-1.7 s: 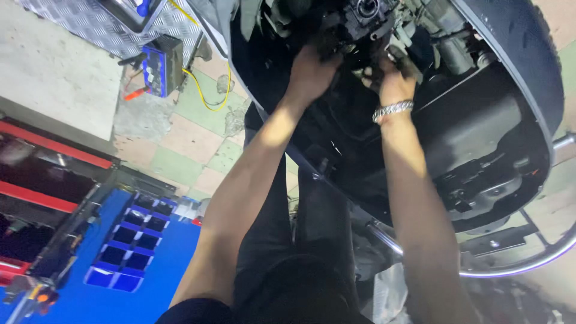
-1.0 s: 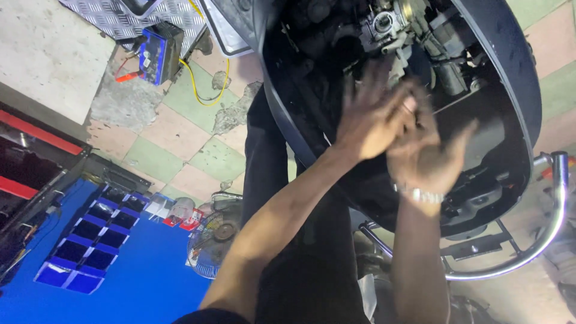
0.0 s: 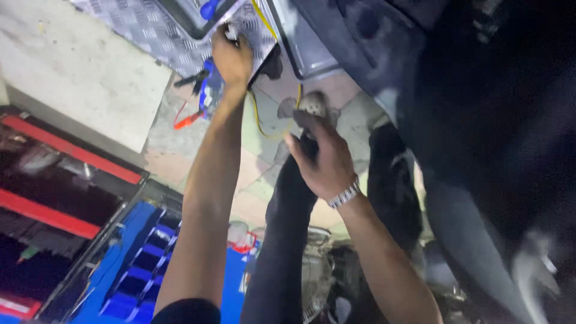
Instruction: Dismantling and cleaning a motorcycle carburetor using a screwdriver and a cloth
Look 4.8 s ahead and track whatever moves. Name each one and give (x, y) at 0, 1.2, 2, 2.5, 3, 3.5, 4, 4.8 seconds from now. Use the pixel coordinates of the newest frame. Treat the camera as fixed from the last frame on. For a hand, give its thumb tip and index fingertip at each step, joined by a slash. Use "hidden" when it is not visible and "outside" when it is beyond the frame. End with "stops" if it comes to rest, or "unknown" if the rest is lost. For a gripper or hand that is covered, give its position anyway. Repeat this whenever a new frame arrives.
long blue-handled screwdriver: (211, 9) (493, 253) (537, 253) (555, 250) (516, 242) (479, 219) (528, 225) (553, 237)
left hand: (239, 35)/(228, 24) outside outside outside outside outside outside outside
right hand: (289, 137)/(295, 115) outside outside outside outside outside outside outside

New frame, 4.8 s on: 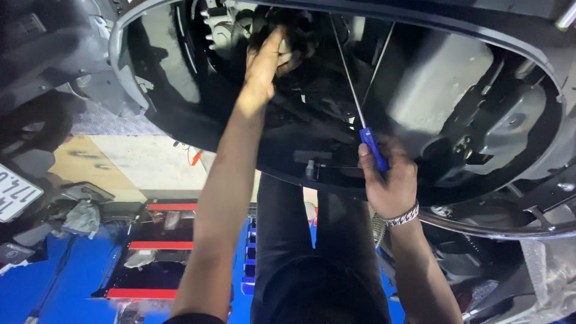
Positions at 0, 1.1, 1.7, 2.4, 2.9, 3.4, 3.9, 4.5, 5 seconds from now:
long blue-handled screwdriver: (358, 108) (355, 109) (352, 111) (339, 118) (342, 103) (339, 103) (337, 104) (341, 96) (351, 100)
metal carburetor with round brass cap: (288, 47) (292, 37) (293, 40) (297, 38) (300, 35) (299, 34) (300, 33) (307, 30) (310, 34)
left hand: (281, 27)/(286, 31) (297, 13)/(276, 16) (304, 24)/(288, 17) (315, 38)/(311, 28) (318, 40)/(303, 14) (317, 40)/(301, 15) (316, 42)/(305, 15) (322, 42)/(302, 5) (325, 42)/(305, 5)
right hand: (364, 147)/(369, 142) (360, 135)/(368, 128) (355, 139)/(360, 136) (342, 143)/(351, 139) (346, 139)/(357, 133) (341, 139)/(352, 134) (339, 139)/(351, 130) (344, 121)/(347, 115) (357, 124)/(358, 118)

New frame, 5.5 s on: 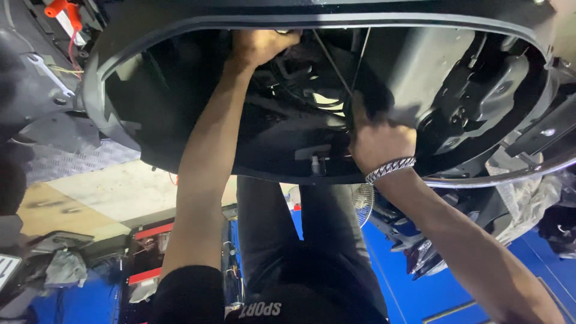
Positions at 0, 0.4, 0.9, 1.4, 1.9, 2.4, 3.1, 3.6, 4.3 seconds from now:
long blue-handled screwdriver: (348, 90) (348, 88) (353, 88) (362, 82) (362, 81) (358, 85) (367, 79) (367, 78) (362, 80)
left hand: (306, 27)/(288, 0) (303, 25)/(285, 6) (303, 28)/(283, 6) (302, 30)/(284, 4) (301, 28)/(286, 19) (302, 35)/(299, 19) (304, 35)/(276, 2) (306, 36)/outside (299, 42)/(298, 2)
right hand: (352, 133)/(358, 97) (352, 122)/(360, 121) (361, 112)/(363, 117) (369, 120)/(381, 118) (370, 118)/(395, 118) (342, 88)/(356, 77) (330, 67)/(341, 69) (329, 58)/(333, 69) (319, 26)/(321, 43)

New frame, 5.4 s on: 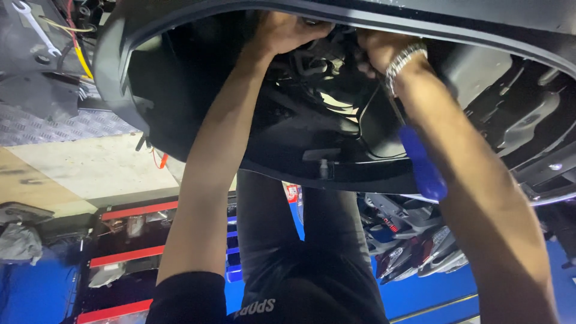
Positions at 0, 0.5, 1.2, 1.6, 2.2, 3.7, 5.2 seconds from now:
long blue-handled screwdriver: (398, 112) (410, 166) (293, 231) (276, 179) (262, 227) (277, 188) (310, 73)
metal carburetor with round brass cap: (313, 22) (313, 24) (313, 24) (313, 24) (313, 24) (372, 55) (343, 50)
left hand: (334, 30)/(329, 1) (325, 57)/(296, 19) (228, 183)/(227, 184) (196, 84)/(199, 84) (273, 231)/(275, 237) (291, 183)/(306, 201) (328, 67)/(336, 87)
right hand: (361, 32)/(359, 50) (355, 92)/(353, 90) (229, 200)/(232, 198) (241, 154)/(246, 163) (243, 219)/(246, 219) (353, 84)/(395, 36) (353, 27)/(342, 28)

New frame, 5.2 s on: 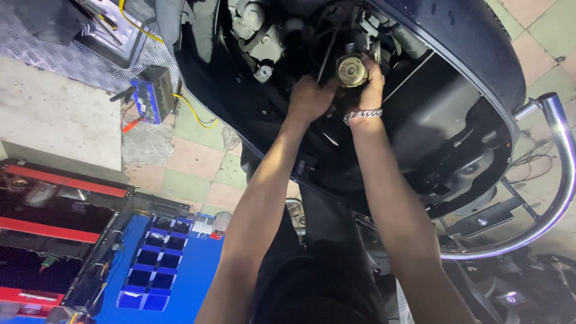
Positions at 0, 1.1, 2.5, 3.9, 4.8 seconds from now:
long blue-handled screwdriver: (320, 79) (324, 91) (164, 268) (172, 136) (172, 138)
metal carburetor with round brass cap: (354, 68) (354, 64) (223, 283) (179, 142) (182, 142)
left hand: (336, 80)/(335, 100) (331, 97)/(324, 109) (188, 274)/(190, 270) (189, 146)/(171, 139) (192, 145)/(172, 139)
right hand: (366, 57)/(356, 58) (364, 56)/(365, 56) (233, 273)/(233, 261) (211, 141)/(212, 130) (210, 146)/(209, 137)

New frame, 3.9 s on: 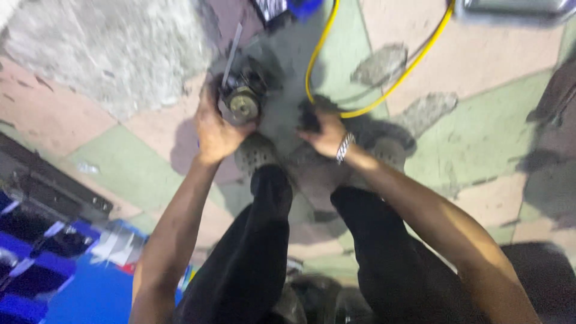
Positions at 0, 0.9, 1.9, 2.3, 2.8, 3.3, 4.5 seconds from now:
long blue-handled screwdriver: (229, 67) (236, 75) (570, 51) outside outside (574, 26) (272, 142)
rectangular steel tray: (513, 9) (513, 9) (513, 9) outside outside outside (184, 159)
small black rubber ring: hidden outside outside outside outside hidden (112, 210)
left hand: (257, 121)/(221, 75) (273, 126)/(231, 77) (422, 95)/(437, 73) outside outside (543, 29)/(548, 9) (95, 220)/(89, 206)
right hand: (294, 132)/(303, 111) (292, 144)/(295, 122) (525, 62)/(528, 66) outside (538, 10)/(560, 17) (515, 48)/(527, 46) (259, 168)/(266, 137)

